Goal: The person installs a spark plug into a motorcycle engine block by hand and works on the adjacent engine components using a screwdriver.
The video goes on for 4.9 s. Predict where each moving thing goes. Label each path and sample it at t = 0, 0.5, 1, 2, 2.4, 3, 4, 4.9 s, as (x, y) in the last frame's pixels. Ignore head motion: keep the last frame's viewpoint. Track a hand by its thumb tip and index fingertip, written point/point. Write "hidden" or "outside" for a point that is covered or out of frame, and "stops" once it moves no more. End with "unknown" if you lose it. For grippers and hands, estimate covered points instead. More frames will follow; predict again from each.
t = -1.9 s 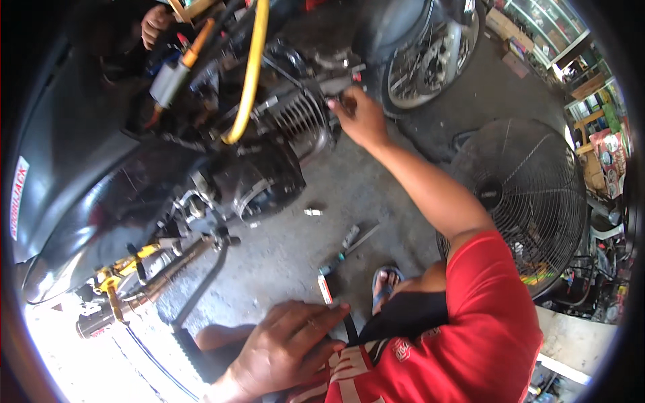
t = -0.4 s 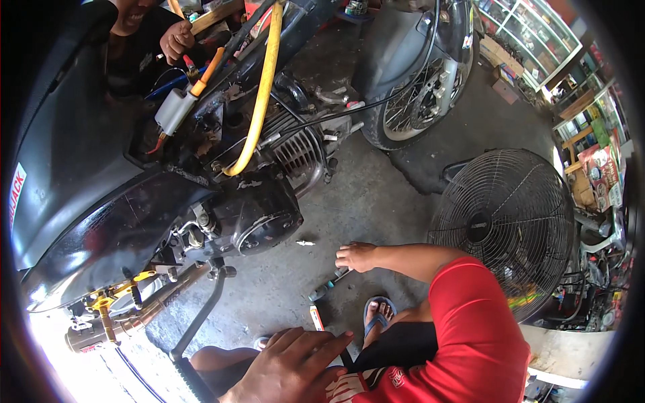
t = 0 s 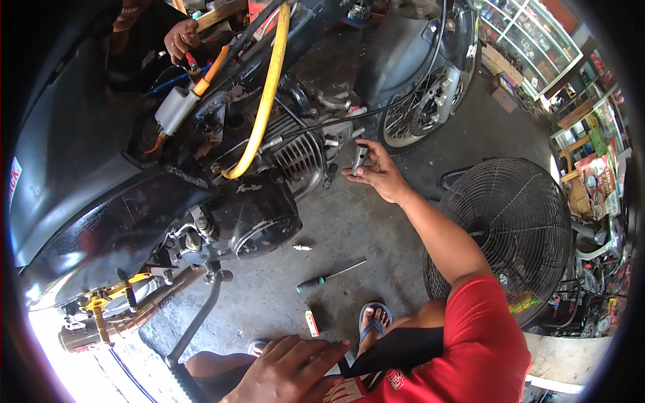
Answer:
metal spark plug socket wrench: (360, 159) (359, 145) (342, 143) (354, 146) (357, 146) (359, 143) (363, 145) (376, 148)
right hand: (357, 174)/(359, 146) (361, 152)/(367, 140) (347, 149)/(346, 140) (343, 143)/(350, 138) (345, 134)/(351, 133) (339, 142)/(348, 139) (341, 146)/(350, 147) (343, 145)/(349, 138)

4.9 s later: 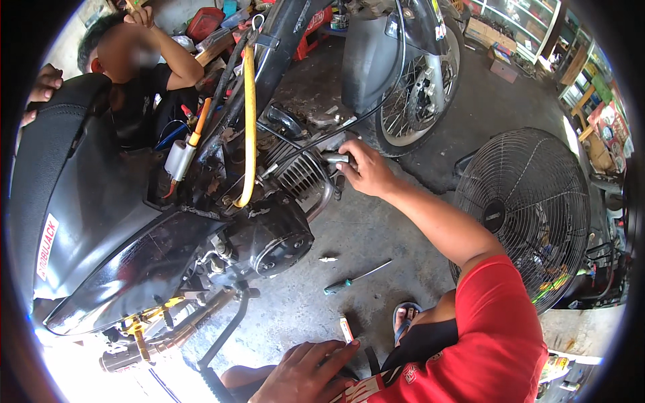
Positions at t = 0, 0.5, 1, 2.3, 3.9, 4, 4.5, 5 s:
green-handled screwdriver: (356, 279) (356, 279) hidden hidden (358, 277) (358, 278) (362, 268) (344, 221)
left hand: (350, 381)/(357, 353) (344, 378)/(350, 353) (367, 371)/(368, 355) (365, 368)/(364, 347) (349, 303)/(342, 288) (348, 300)/(341, 285) (360, 290)/(355, 282) (351, 244)/(346, 239)
right hand: (339, 157)/(344, 149) (331, 162)/(337, 147) (360, 150)/(361, 136) (362, 146)/(365, 132) (336, 156)/(337, 141) (336, 157)/(338, 143) (343, 161)/(340, 148) (341, 166)/(336, 153)

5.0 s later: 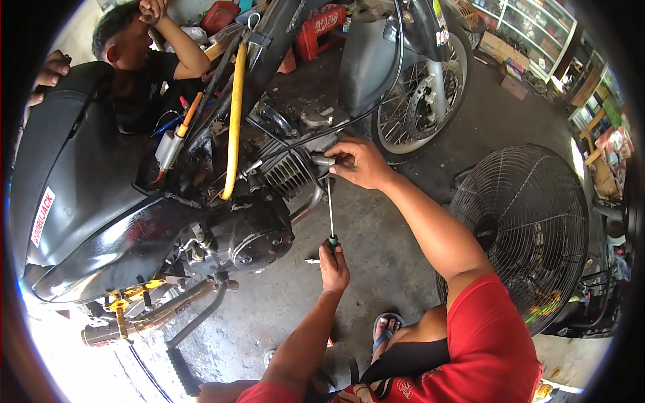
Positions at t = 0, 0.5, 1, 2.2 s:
green-handled screwdriver: (332, 224) (331, 212) (330, 203) (322, 214)
left hand: (339, 248)/(335, 242) (336, 235)/(331, 228) (335, 225)/(328, 218) (315, 233)/(322, 237)

